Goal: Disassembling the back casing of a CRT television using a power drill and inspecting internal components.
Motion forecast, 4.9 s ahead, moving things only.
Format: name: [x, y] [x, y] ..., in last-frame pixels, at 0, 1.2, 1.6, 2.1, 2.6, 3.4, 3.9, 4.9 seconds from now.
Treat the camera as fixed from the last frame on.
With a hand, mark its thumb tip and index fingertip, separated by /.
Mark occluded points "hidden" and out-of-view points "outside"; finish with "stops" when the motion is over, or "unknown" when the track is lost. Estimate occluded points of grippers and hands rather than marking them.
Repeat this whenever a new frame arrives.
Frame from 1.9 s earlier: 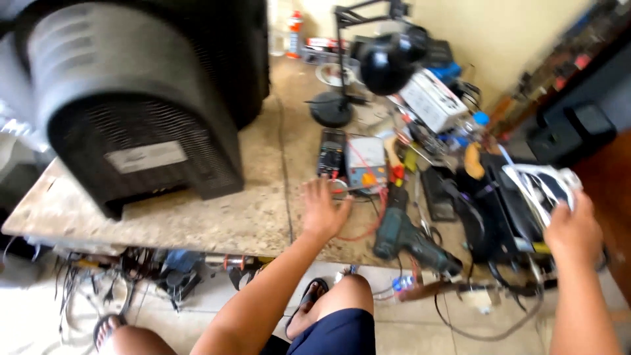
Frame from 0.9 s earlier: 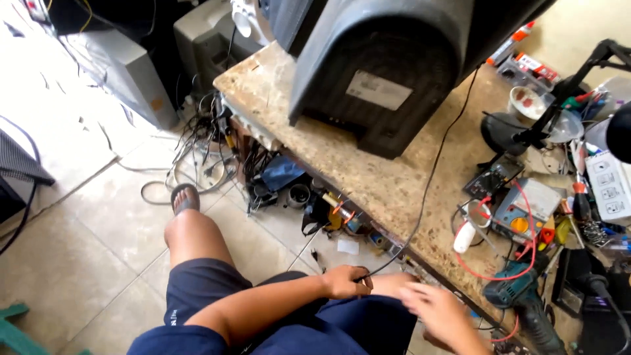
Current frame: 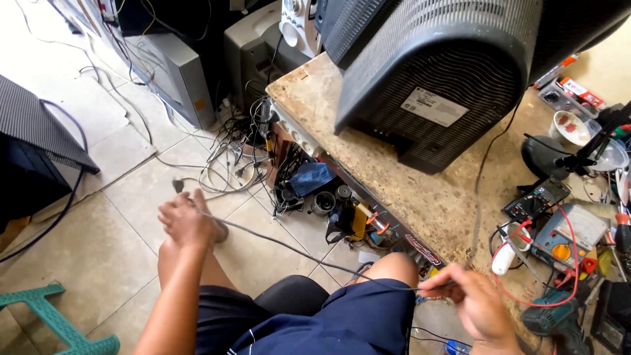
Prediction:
black power cord with plug: [335, 266] [454, 283] [445, 290] [439, 281] [433, 275] [419, 266] [421, 263] [430, 259]
left hand: [199, 191]/[193, 197] [341, 219]/[343, 197] [327, 209]/[310, 196] [291, 161]/[284, 155] [277, 140]/[269, 138] [298, 153]/[279, 140] [305, 153]/[285, 138] [266, 126]/[266, 117]
right hand: [455, 267]/[431, 285] [367, 226]/[362, 223] [359, 245]/[363, 235] [299, 235]/[309, 211] [303, 274]/[303, 251] [304, 283]/[303, 260] [306, 282]/[306, 259] [294, 265]/[298, 256]

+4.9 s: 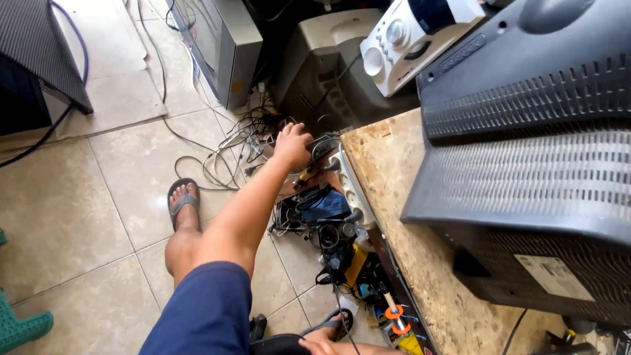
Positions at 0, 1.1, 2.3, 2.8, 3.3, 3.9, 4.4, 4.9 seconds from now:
thin black-and-white antenna cable: [317, 146] [335, 227] [300, 215] [263, 244] [243, 327] [305, 307] [306, 321] [310, 310]
left hand: [307, 152]/[311, 141] [339, 168]/[347, 159] outside [76, 9]/[166, 29] [237, 323]/[247, 260] outside/[278, 321] outside/[264, 331] outside
right hand: [296, 349]/[299, 328] [336, 309]/[322, 309] unknown

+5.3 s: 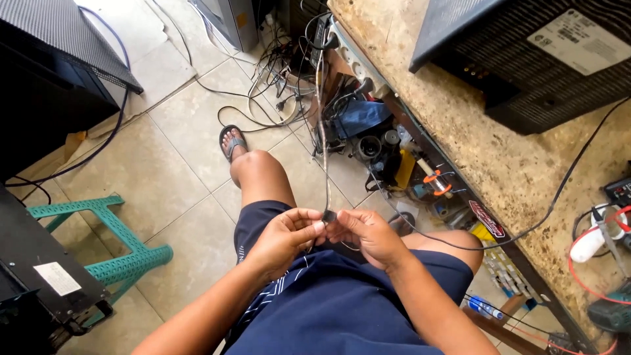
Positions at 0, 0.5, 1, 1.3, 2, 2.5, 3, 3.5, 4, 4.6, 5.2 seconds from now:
thin black-and-white antenna cable: [325, 182] [324, 178] [337, 175] [340, 177] [329, 177] [319, 177] [276, 158] [284, 152] [366, 150] [395, 155] [397, 155]
left hand: [324, 227]/[320, 217] [325, 223]/[324, 215] [335, 235]/[312, 223] [333, 224]/[306, 215] [337, 221]/[316, 212] [327, 199]/[324, 190] [189, 82]/[200, 78] [157, 39]/[167, 39] outside [419, 197]/[421, 210] [414, 195]/[414, 191]
right hand: [334, 213]/[329, 225] [331, 220]/[327, 227] [324, 217]/[317, 219] [335, 213]/[326, 216] [338, 205]/[324, 208] [346, 194]/[318, 197] [384, 230]/[370, 226] [431, 275]/[420, 274] unknown

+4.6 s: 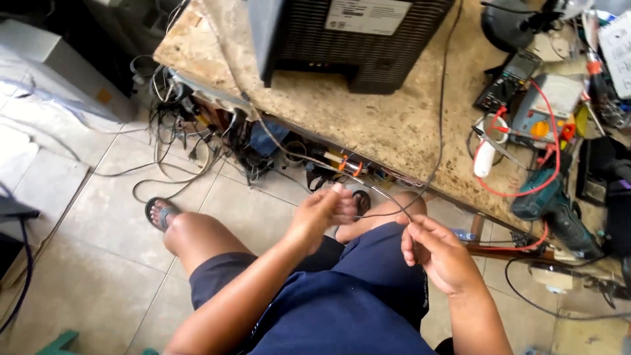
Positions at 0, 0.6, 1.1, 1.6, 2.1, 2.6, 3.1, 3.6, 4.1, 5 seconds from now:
thin black-and-white antenna cable: [301, 158] [310, 151] [260, 160] [270, 158] [263, 162] [268, 160] [275, 156] [266, 162] [276, 160] [261, 154]
left hand: [338, 184]/[348, 193] [341, 180]/[338, 177] [315, 179]/[309, 183] [322, 185]/[322, 188] [298, 182]/[300, 181] [322, 183]/[321, 188] [309, 197]/[309, 199] [302, 197]/[301, 201] [220, 213]/[217, 211] [199, 222]/[195, 224]
right hand: [411, 228]/[398, 223] [390, 223]/[386, 208] unknown

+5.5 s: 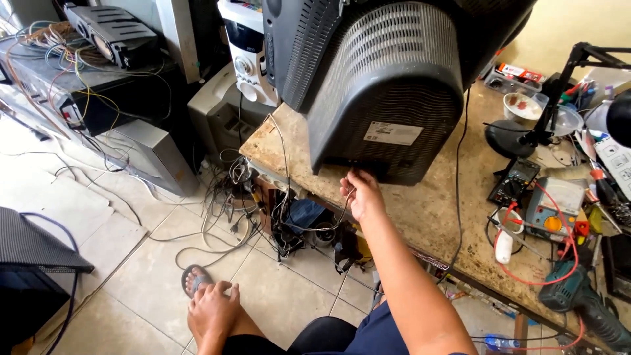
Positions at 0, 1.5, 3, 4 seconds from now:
right hand: [349, 175]/[355, 170] [347, 167]/[348, 171] [360, 168]/[354, 169] [358, 169]/[356, 171]

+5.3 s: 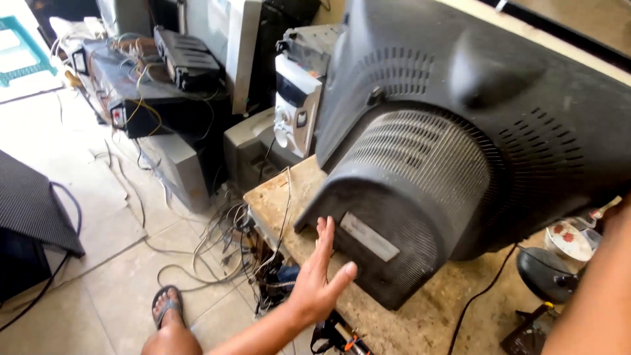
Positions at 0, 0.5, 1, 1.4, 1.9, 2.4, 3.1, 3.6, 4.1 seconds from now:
left hand: [354, 266]/[330, 219] [327, 168]/[324, 153] [336, 202]/[330, 180] [345, 150]/[344, 135] [366, 153]/[372, 149] [341, 136]/[337, 148] [345, 124]/[330, 132] [322, 112]/[310, 117] [319, 164]/[317, 155]

